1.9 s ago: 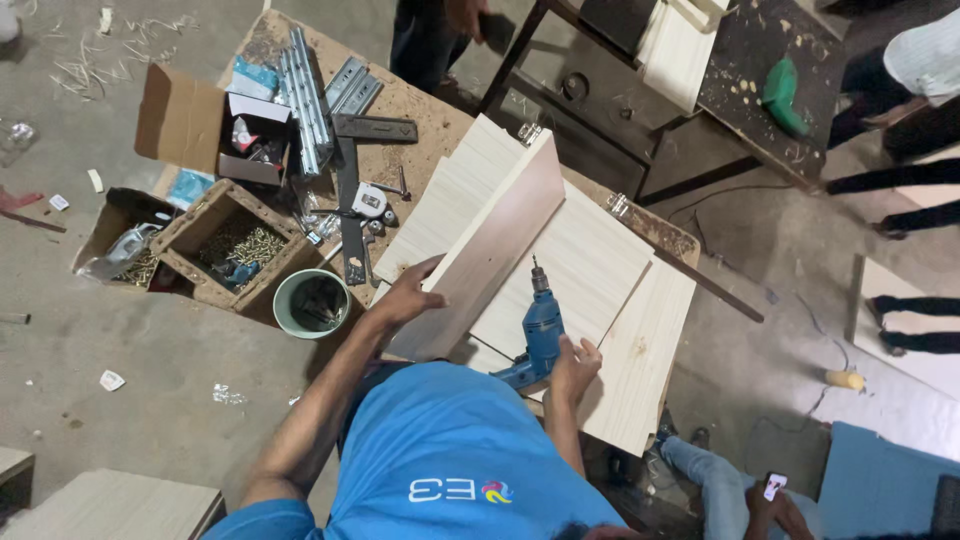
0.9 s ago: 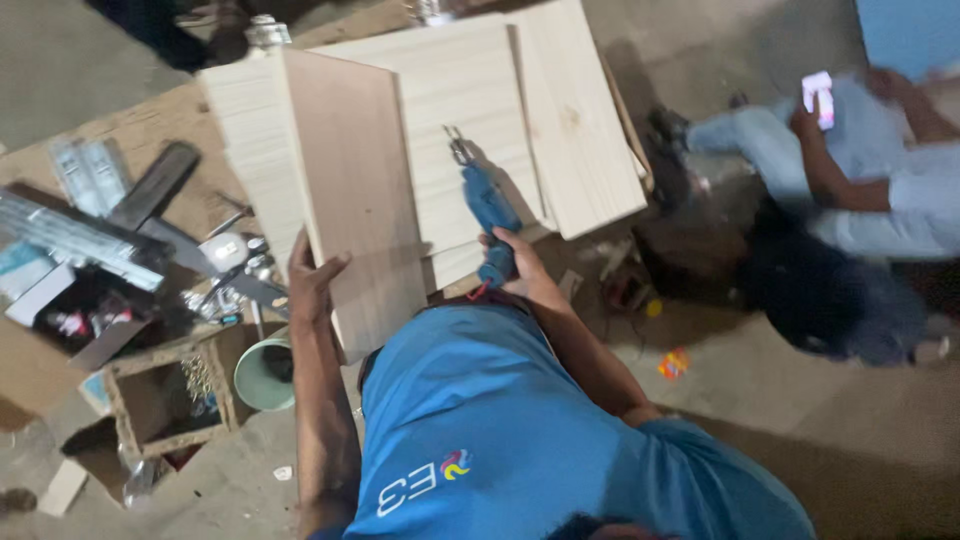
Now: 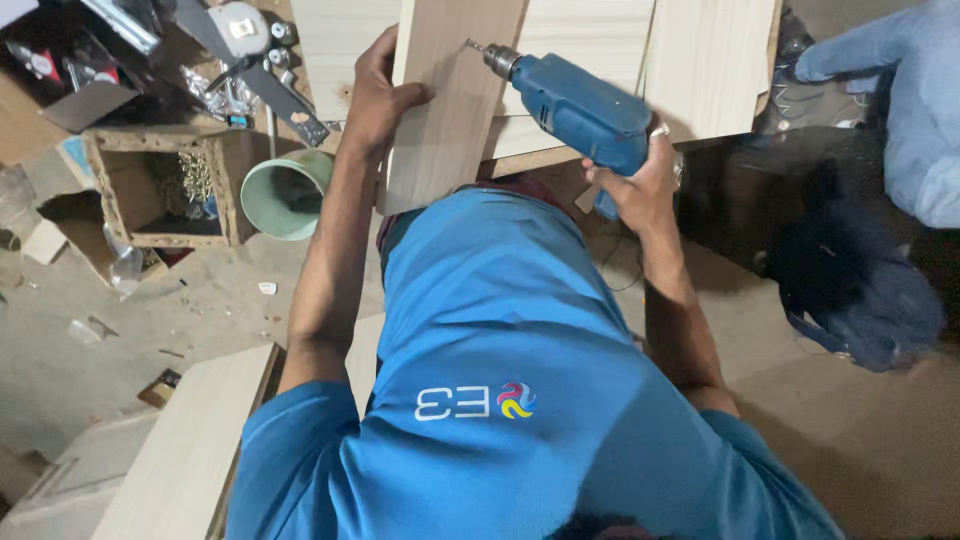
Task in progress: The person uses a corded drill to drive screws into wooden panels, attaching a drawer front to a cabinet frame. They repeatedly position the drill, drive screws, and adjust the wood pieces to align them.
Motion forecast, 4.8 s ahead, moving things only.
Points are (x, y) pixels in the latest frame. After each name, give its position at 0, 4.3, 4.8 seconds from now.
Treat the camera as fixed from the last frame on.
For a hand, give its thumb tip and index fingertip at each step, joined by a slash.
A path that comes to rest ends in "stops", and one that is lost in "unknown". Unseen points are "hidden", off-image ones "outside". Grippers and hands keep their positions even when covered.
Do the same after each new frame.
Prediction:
right hand: (597, 169)/(619, 117) (605, 133)/(611, 72) (587, 109)/(589, 102)

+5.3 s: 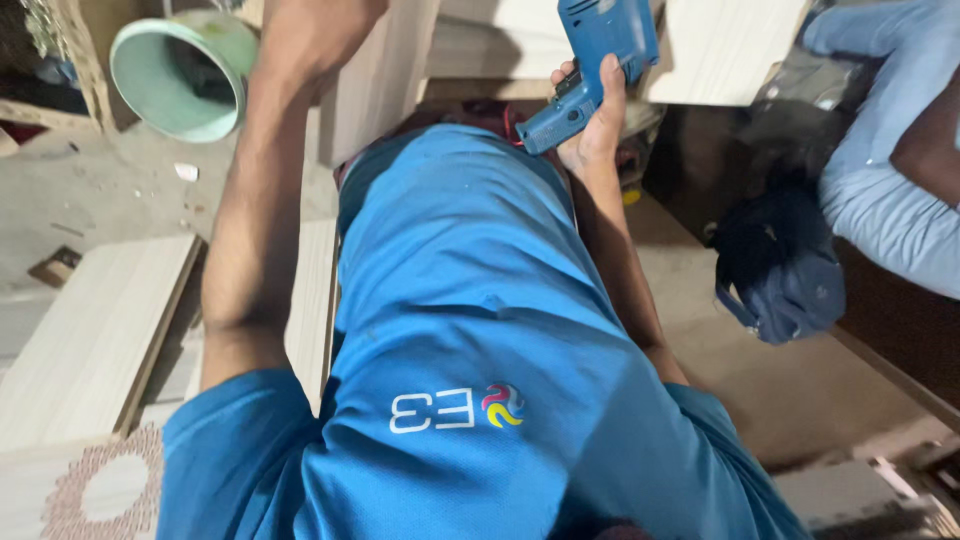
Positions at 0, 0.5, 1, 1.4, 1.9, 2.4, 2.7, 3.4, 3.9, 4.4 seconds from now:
blue corded drill: (605, 37) outside outside stops
light wood drawer front panel: (375, 75) (287, 104) (287, 104) (287, 104) (287, 104) (287, 104) (287, 104) (335, 71) (359, 55) (369, 46)
left hand: (377, 4)/outside outside outside outside outside outside outside unknown
right hand: (617, 58)/(581, 55) (577, 16)/(546, 35) (488, 3)/outside outside outside outside outside outside outside outside

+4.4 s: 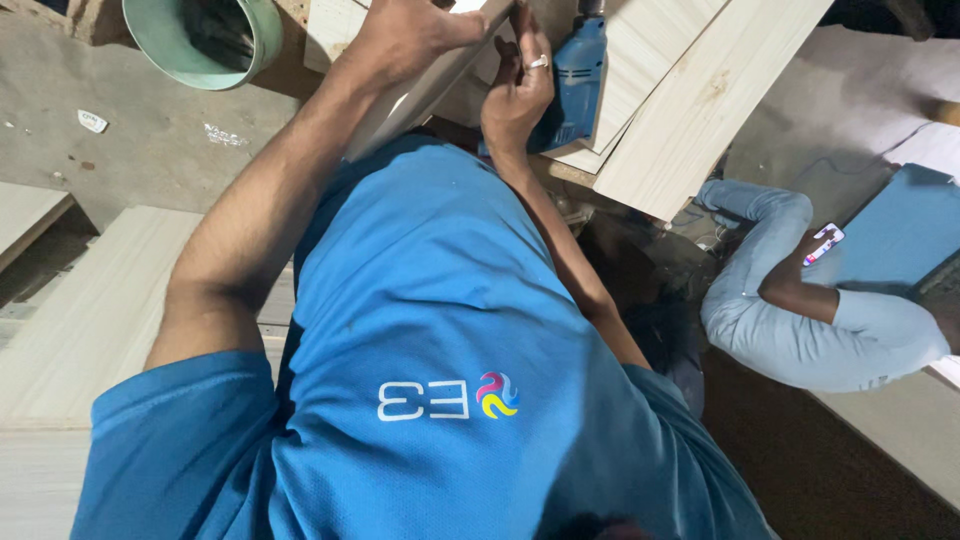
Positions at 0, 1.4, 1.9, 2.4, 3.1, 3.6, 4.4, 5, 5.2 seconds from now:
blue corded drill: (576, 83) (576, 83) (576, 83) (576, 83) (576, 83) (576, 83) (576, 83) (585, 98) (585, 106)
light wood drawer front panel: (447, 67) (484, 18) (484, 15) (494, 13) (473, 11) (468, 19) (540, 19) (703, 11) (695, 45)
right hand: (514, 52)/(521, 8) (525, 45)/(505, 33) (514, 50)/(529, 50) (522, 41)/(533, 53) (516, 40)/(522, 38) (517, 42)/(520, 45) (516, 50)/(533, 36) (548, 132)/(573, 139) (541, 125)/(549, 120)

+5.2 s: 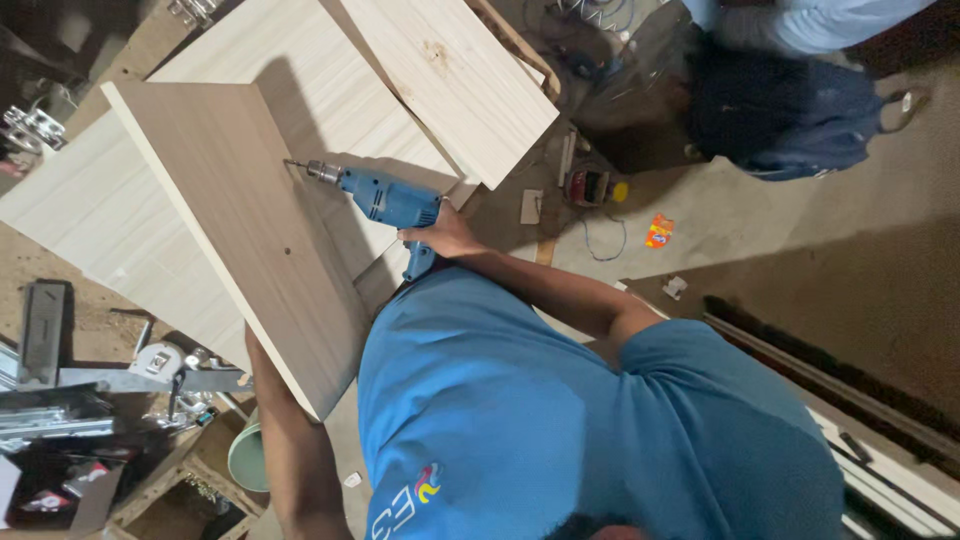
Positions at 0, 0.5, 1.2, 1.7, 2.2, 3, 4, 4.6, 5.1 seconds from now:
blue corded drill: (393, 201) (427, 185) (420, 210) (412, 212) (406, 211) (420, 162) (367, 180) stops
light wood drawer front panel: (247, 240) (264, 239) (319, 242) (324, 249) (324, 256) (316, 244) (298, 236) (298, 219) (282, 169)
round metal drawer knob: hidden hidden hidden hidden hidden (295, 230) (300, 233) (356, 264) (328, 166)
left hand: (254, 284)/(273, 252) (278, 260)/(290, 240) (286, 240)/(295, 222) (288, 242)/(298, 223) (284, 247)/(296, 226) (230, 263)/(251, 261) (251, 312)/(228, 303) (111, 348)/(115, 360) (131, 354)/(117, 388)
right hand: (403, 236)/(407, 223) (445, 225)/(448, 188) (445, 243)/(439, 194) (439, 243)/(430, 194) (438, 226)/(413, 188) (450, 203)/(431, 190) (321, 305)/(296, 278) (357, 330)/(344, 326) (330, 300)/(321, 283)

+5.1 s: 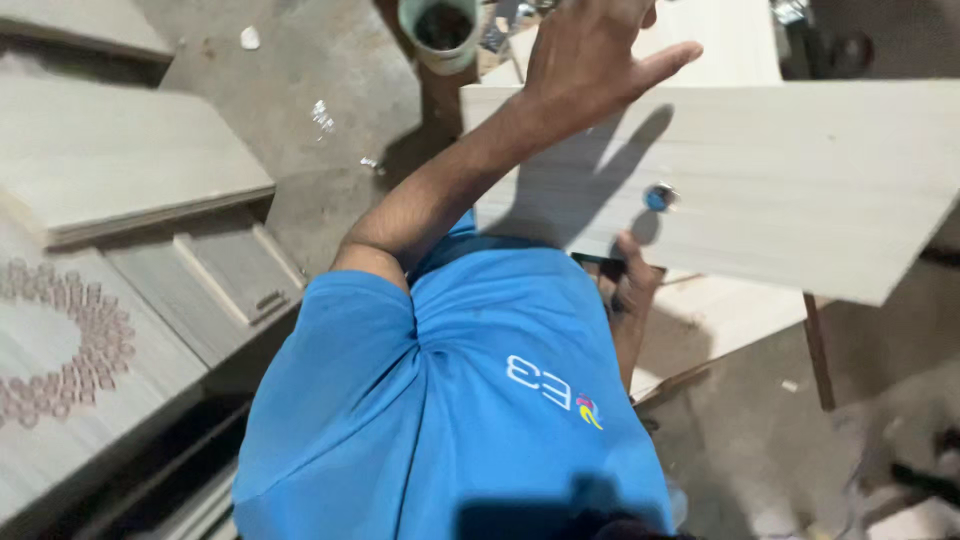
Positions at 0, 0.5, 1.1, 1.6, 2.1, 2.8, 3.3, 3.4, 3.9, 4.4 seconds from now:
blue corded drill: (647, 240) (647, 240) (606, 226) (543, 247) (575, 283) (603, 362) (551, 269) (544, 278) (541, 310) (541, 310)
light wood drawer front panel: (705, 187) (592, 131) (234, 276) (256, 321) (277, 288) (250, 203) (230, 139) stops
light wood drawer front panel: (713, 327) (713, 327) (713, 327) (713, 327) (713, 327) (713, 327) (713, 327) (713, 327) (585, 345) (598, 323)
round metal drawer knob: (658, 197) (706, 105) (465, 246) (364, 305) (376, 280) (290, 198) (226, 139) (226, 139) (226, 139) hidden
left hand: (685, 62)/(642, 18) (472, 161)/(493, 133) (302, 299)/(311, 297) (334, 326)/(338, 331) (347, 289)/(351, 292) (328, 252)/(332, 258) (403, 257)/(400, 266) (427, 258)/(418, 266) (507, 266)/(491, 258) (486, 265)/(478, 259)
right hand: (619, 236)/(624, 219) (663, 206)/(647, 213) (565, 242)/(576, 260) (519, 255)/(523, 262) (554, 283)/(555, 286) (605, 362)/(595, 359) (552, 285)/(582, 292) (542, 284)/(571, 291) (562, 360)/(565, 378) (556, 390)/(551, 398)

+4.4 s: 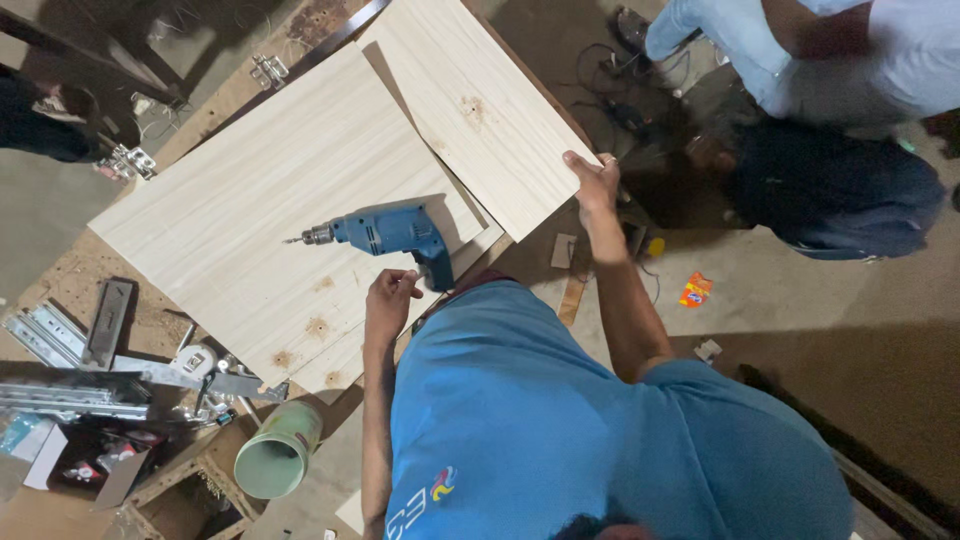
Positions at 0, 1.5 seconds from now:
blue corded drill: (390, 231) (392, 196)
light wood drawer front panel: (473, 112) (319, 275)
left hand: (411, 272)/(411, 278) (268, 308)/(248, 287)
right hand: (567, 152)/(583, 154) (414, 225)/(428, 196)

